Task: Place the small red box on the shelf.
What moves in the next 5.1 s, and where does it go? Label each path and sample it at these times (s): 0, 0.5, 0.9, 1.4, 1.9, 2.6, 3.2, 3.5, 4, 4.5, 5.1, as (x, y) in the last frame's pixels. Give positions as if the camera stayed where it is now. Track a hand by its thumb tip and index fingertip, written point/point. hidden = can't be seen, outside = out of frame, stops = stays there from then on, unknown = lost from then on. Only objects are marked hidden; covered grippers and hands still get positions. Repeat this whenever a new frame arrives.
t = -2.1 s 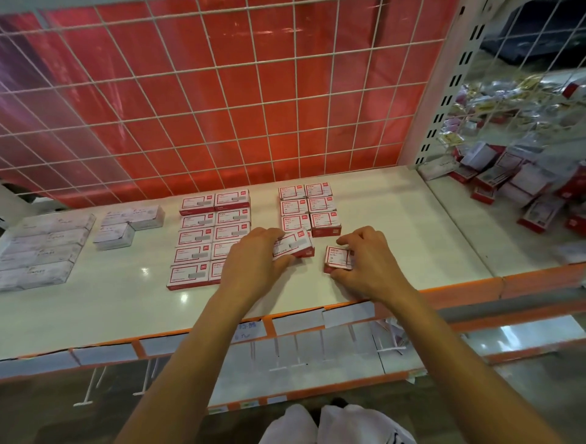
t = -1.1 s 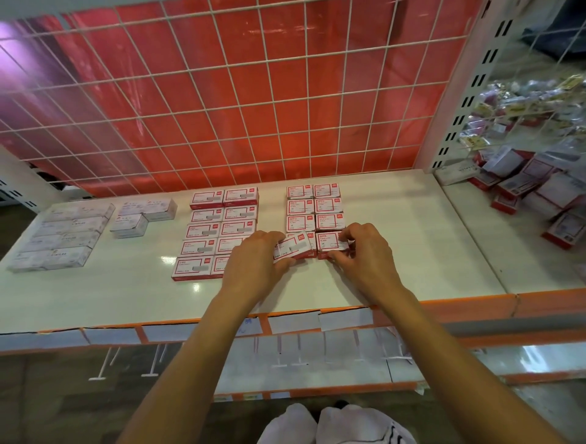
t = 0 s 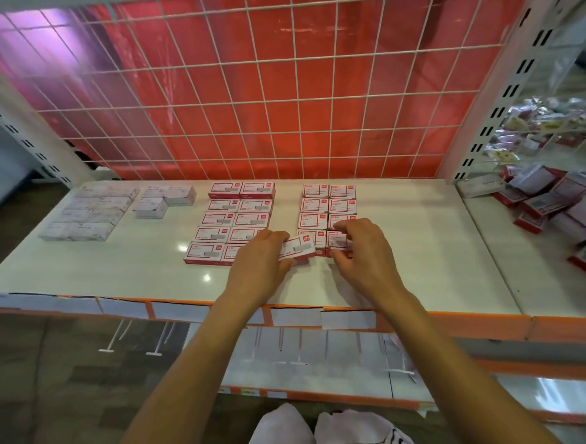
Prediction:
flat red and white staple box: (297, 247) (249, 240) (217, 220) (223, 206) stops
flat red and white staple box: (530, 221) (530, 221) (530, 221) (530, 221) (530, 221) (530, 221) (530, 221) (530, 221) (530, 221) (530, 221) (500, 231)
flat red and white staple box: outside outside outside outside outside outside outside outside outside outside (545, 253)
left hand: (297, 254)/(289, 227) (245, 245)/(240, 219) (211, 223)/(210, 201) (215, 208)/(217, 190) (220, 207)/(212, 182) (221, 206)/(212, 182) (243, 201)/(236, 175) (297, 208)/(299, 179) (434, 226)/(442, 194) (534, 234)/(505, 218) (538, 229)/(516, 220)
right hand: (331, 247)/(333, 224) (265, 249)/(267, 217) (233, 232)/(242, 206) (225, 224)/(241, 200) (229, 220)/(243, 199) (233, 224)/(247, 204) (247, 215)/(263, 194) (300, 222)/(316, 202) (436, 243)/(454, 224) (556, 252)/(580, 251) (554, 263)/(575, 251)

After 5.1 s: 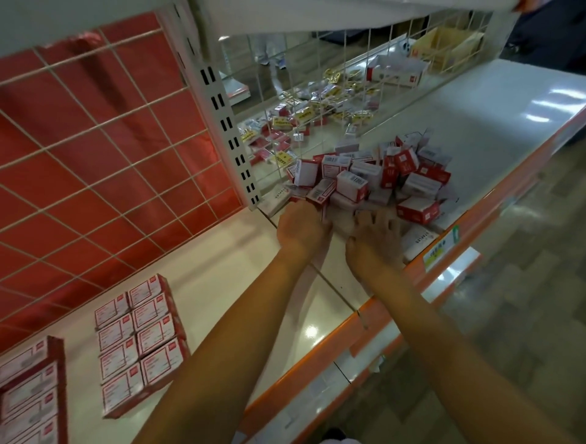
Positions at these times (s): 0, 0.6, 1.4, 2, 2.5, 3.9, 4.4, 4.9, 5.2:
flat red and white staple box: (306, 238) (285, 269) (265, 318) (242, 337) (135, 400) outside outside outside outside
flat red and white staple box: (346, 232) (313, 258) (287, 290) (280, 300) (196, 346) (21, 404) (12, 394) (5, 398) outside
left hand: (329, 218)/(315, 216) (310, 265)/(268, 262) (259, 322)/(248, 286) (246, 349)/(226, 315) (139, 419)/(110, 379) outside outside outside outside
right hand: (354, 239)/(361, 219) (318, 276)/(314, 242) (297, 302)/(282, 270) (294, 309)/(270, 279) (209, 358)/(181, 325) (22, 415)/(9, 379) (20, 400)/(7, 382) (12, 408)/(12, 385) outside

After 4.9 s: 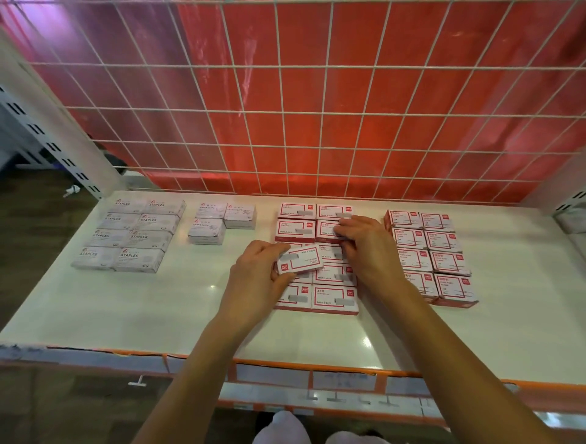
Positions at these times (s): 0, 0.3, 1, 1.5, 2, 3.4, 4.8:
flat red and white staple box: (299, 260) (299, 243) (336, 238) (334, 251) stops
left hand: (296, 269)/(289, 235) (304, 253)/(287, 226) (334, 266)/(333, 252) (298, 250)/(289, 234) (293, 243)/(280, 223) (311, 239)/(294, 199) (312, 236)/(313, 195)
right hand: (336, 240)/(333, 224) (335, 244)/(329, 234) (342, 253)/(337, 225) (339, 256)/(333, 244) (336, 257)/(332, 238) (354, 217)/(354, 199) (349, 215)/(349, 203)

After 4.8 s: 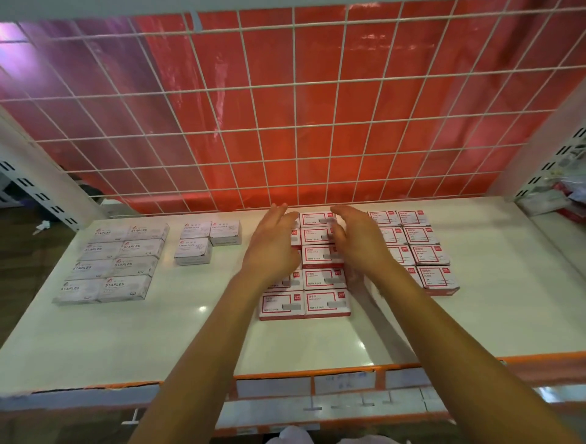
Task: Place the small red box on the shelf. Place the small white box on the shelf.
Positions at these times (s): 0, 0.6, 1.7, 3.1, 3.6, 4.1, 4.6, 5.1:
left hand: (299, 244)/(295, 205) (294, 220)/(291, 208) (360, 224)/(353, 199) outside outside outside outside outside
right hand: (332, 220)/(330, 209) (313, 228)/(312, 214) (377, 218)/(375, 193) outside outside outside outside outside

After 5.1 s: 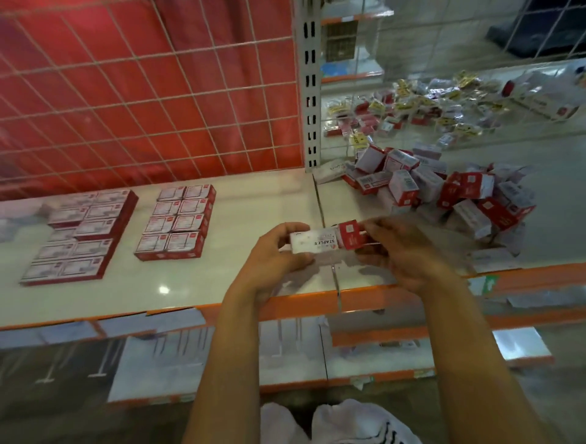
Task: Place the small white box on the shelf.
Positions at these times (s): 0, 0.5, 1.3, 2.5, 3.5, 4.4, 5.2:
small white staples box: (314, 241) (248, 241) (120, 233) (128, 215) (115, 199) outside (90, 192)
small red and white box: (353, 234) (290, 239) (151, 241) (187, 179) (185, 183) (146, 187) (186, 191)
left hand: (311, 258)/(309, 230) (254, 257)/(256, 229) (143, 250)/(149, 220) (144, 234)/(143, 209) (131, 215)/(129, 196) (19, 219)/(22, 198) (113, 206)/(116, 187)
right hand: (366, 223)/(356, 230) (291, 233)/(291, 228) (156, 248)/(189, 217) (193, 187)/(199, 170) (193, 195)/(194, 175) (157, 191)/(146, 170) (185, 200)/(198, 178)

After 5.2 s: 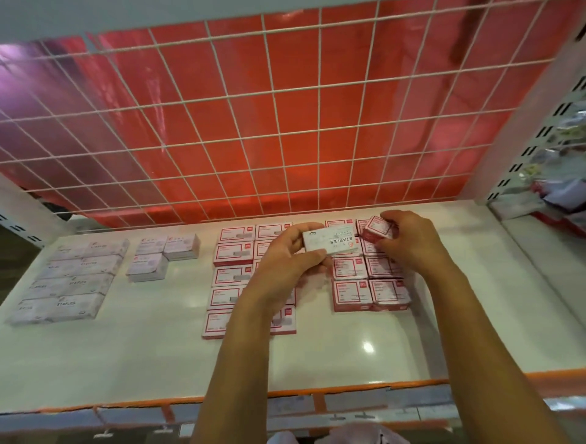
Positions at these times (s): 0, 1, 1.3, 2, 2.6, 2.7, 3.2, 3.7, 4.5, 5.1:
small white staples box: (330, 239) (335, 233) (321, 236) (211, 276) (164, 268) (159, 271) (137, 284) (170, 273) (99, 294) (64, 329)
left hand: (324, 251)/(325, 227) (332, 248)/(330, 221) (314, 245)/(310, 220) (201, 256)/(211, 257) (150, 277)/(155, 258) (142, 274)/(150, 261) (123, 290)/(126, 272) (125, 277)/(132, 263) (68, 298)/(78, 275) (34, 335)/(50, 314)
right hand: (374, 239)/(379, 212) (375, 237)/(363, 207) (343, 219)/(327, 200) (198, 302)/(203, 248) (175, 273)/(173, 249) (174, 275)/(166, 257) (146, 299)/(144, 265) (174, 277)/(183, 258) (105, 303)/(114, 283) (60, 339)/(73, 311)

